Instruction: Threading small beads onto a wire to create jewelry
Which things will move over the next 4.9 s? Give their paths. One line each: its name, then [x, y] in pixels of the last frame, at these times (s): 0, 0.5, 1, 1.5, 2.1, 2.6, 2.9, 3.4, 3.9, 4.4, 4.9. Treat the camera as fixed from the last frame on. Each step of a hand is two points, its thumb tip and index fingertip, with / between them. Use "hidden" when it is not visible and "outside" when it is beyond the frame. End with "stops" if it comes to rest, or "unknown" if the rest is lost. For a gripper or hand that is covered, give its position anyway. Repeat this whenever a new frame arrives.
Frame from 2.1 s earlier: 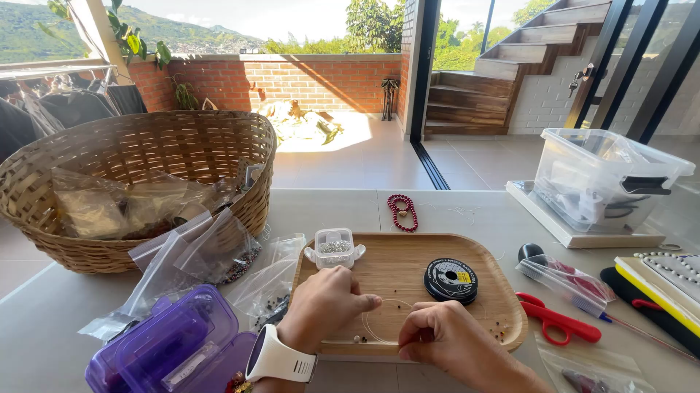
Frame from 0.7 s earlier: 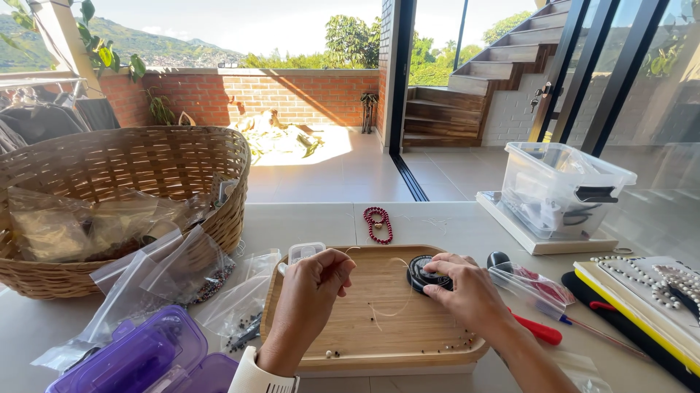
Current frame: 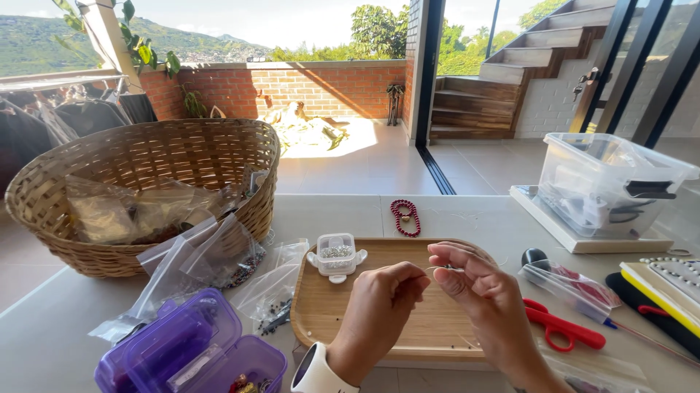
thin beading wire: [431, 267] [436, 277] [459, 269] [477, 259] [442, 262] [478, 288] [426, 278] [417, 286] [414, 289] [422, 286] [421, 289]
left hand: [419, 283]/[427, 287] [433, 288]/[434, 295] [403, 272]/[402, 276] [388, 269]/[383, 276] [353, 261]/[354, 265] [332, 274]/[341, 258] [335, 275]/[348, 270] [331, 253]/[344, 258] [355, 251]/[358, 259] [412, 293]/[414, 290] [408, 285]/[416, 291]
right hand: [438, 273]/[429, 252] [452, 262]/[442, 257] [529, 228]/[526, 211] [561, 217]/[553, 216] [550, 222]/[549, 225] [483, 257]/[480, 255] [436, 287]/[434, 281] [426, 288]/[426, 292] [423, 291]/[424, 292] [431, 290]/[434, 290] [430, 291]/[432, 292]

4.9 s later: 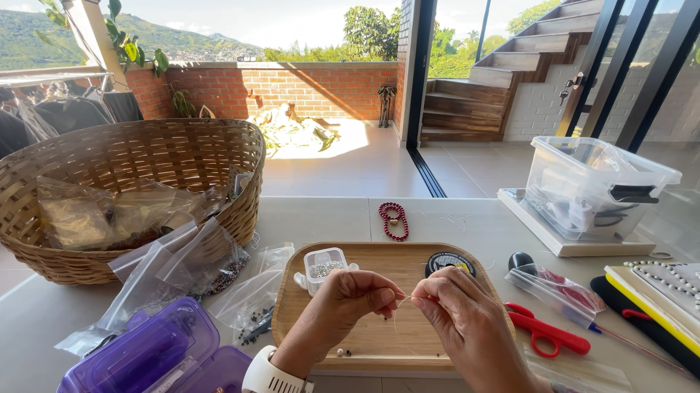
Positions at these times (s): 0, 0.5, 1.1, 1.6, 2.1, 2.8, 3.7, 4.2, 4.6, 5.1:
left hand: [394, 293]/[403, 298] [395, 292]/[405, 303] [395, 295]/[405, 304] [395, 303]/[402, 303] [397, 306]/[403, 304] [397, 306]/[405, 306] [405, 297]/[400, 314] [382, 315]/[382, 314] [387, 312]/[386, 316] [385, 304]/[388, 299]
right hand: [417, 299]/[419, 299] [415, 300]/[418, 300] [414, 301]/[418, 302] [419, 302]/[417, 300] [416, 301]/[416, 298] [414, 301]/[413, 300] [410, 301]/[405, 310] [415, 299]/[412, 304] stops

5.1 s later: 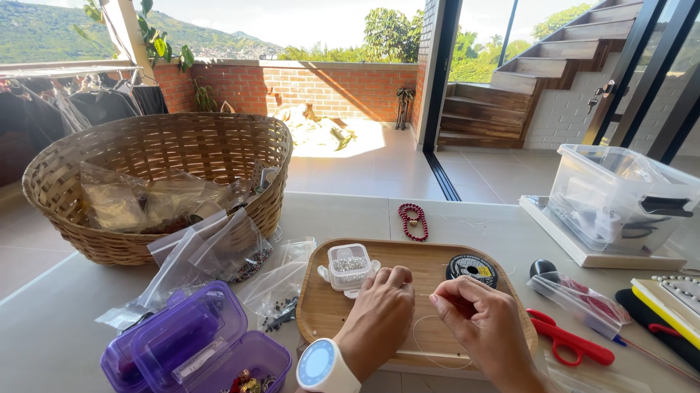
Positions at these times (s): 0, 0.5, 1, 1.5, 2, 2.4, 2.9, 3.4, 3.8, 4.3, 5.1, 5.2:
thin beading wire: [427, 296] [432, 289] [428, 289] [426, 288] [423, 284] [418, 293] [427, 289] [418, 291] [426, 287] [438, 285] [431, 284] [433, 283]
left hand: [405, 301]/[408, 296] [422, 283]/[423, 290] [423, 283]/[423, 290] [426, 285]/[422, 290] [420, 277]/[415, 283] [391, 259]/[390, 269] [370, 251]/[368, 260] [368, 256]/[368, 261] [367, 259]/[369, 262] [373, 261]/[374, 263] [423, 295]/[422, 290] [419, 294]/[420, 293]
right hand: [435, 297]/[434, 303] [434, 295]/[441, 301] [430, 297]/[437, 303] [428, 292]/[431, 294] [422, 298]/[424, 282] [430, 299]/[428, 272] [445, 295]/[440, 280] [462, 287]/[457, 285] [499, 273]/[496, 275] [507, 268]/[504, 265] [441, 279]/[438, 276] [446, 280]/[442, 274]

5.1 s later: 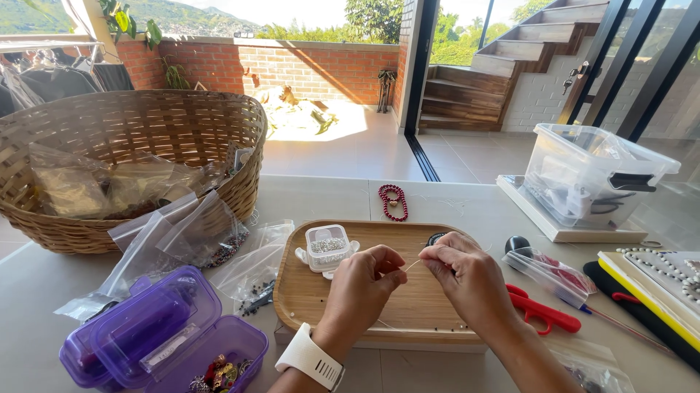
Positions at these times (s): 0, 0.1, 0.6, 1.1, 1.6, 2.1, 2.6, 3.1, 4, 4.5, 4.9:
black wire spool: [437, 240] [437, 240] [452, 251] [470, 237] [439, 263] [449, 251] stops
thin beading wire: [412, 264] [414, 263] [410, 264] [442, 262] [421, 272] [398, 284] [377, 278] [382, 272] [409, 249] [404, 256] [401, 259]
open purple plastic box of charms: [188, 335] [188, 335] [188, 335] [188, 335] [188, 335] [188, 335] [188, 335] [188, 335] [161, 360] stops
left hand: [405, 275]/[404, 270] [400, 275]/[401, 274] [372, 275]/[382, 285] [360, 283]/[371, 286] [393, 266]/[395, 272] [367, 238]/[383, 228] [361, 236]/[373, 225] [379, 233]/[378, 228] [226, 381]/[217, 376] [234, 264]/[241, 269] [247, 254]/[250, 265]
right hand: [422, 259]/[419, 256] [427, 260]/[423, 253] [439, 265]/[451, 213] [457, 248]/[480, 203] [427, 278]/[440, 226] [437, 268]/[447, 224] [375, 305]/[373, 268] [383, 302]/[377, 293] [433, 260]/[430, 254] [426, 266]/[421, 263] [423, 268]/[415, 263]

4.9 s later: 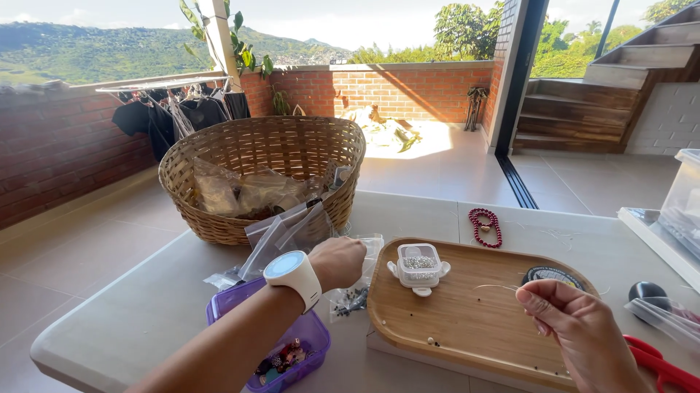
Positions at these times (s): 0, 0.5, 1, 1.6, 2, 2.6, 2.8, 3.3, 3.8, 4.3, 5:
small clear bag of dark beads: [352, 286] [359, 248] [514, 282] [505, 293] [500, 283] [492, 313] [494, 315] [508, 321] [501, 296] [342, 250] [341, 280]
left hand: [348, 261]/[349, 271] [354, 220]/[360, 224] [496, 260]/[497, 261] [488, 275]/[502, 271] [466, 260]/[483, 251] [470, 311]/[481, 324] [473, 325]/[462, 321] [467, 325]/[479, 331] [476, 273]/[478, 296] [341, 224]/[348, 226] [462, 302]/[469, 312]
right hand: [525, 299]/[515, 292] [524, 297]/[514, 295] [542, 287]/[525, 285] [542, 280]/[529, 292] [526, 292]/[518, 294] [500, 312]/[500, 314] [506, 315]/[505, 315] [547, 303]/[545, 292] [546, 300]/[545, 291] [542, 305]/[539, 293] [512, 319]/[506, 310]

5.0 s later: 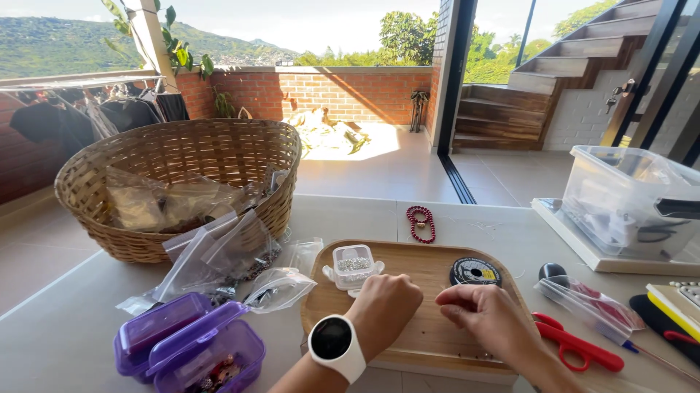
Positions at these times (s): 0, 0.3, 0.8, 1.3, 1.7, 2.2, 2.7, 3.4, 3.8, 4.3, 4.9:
thin beading wire: hidden [429, 293] [441, 272] [462, 274] [447, 277] [430, 289] [427, 289] [425, 294] [425, 294] [427, 290] [417, 317]
left hand: [395, 299]/[403, 308] [399, 303]/[403, 305] [396, 307]/[404, 312] [407, 302]/[408, 306] [400, 299]/[411, 293] [360, 264]/[356, 268] [352, 256]/[360, 256] [344, 255]/[354, 258] [346, 262]/[354, 265] [373, 274]/[389, 287] [377, 327]/[388, 332]
right hand: [440, 311]/[435, 303] [434, 319]/[422, 311] [453, 294]/[445, 271] [481, 275]/[480, 273] [467, 286]/[467, 284] [445, 302]/[445, 301] [444, 300]/[444, 298] [439, 299]/[440, 303] [439, 300]/[439, 301] [443, 296]/[444, 296] [422, 320]/[428, 322]

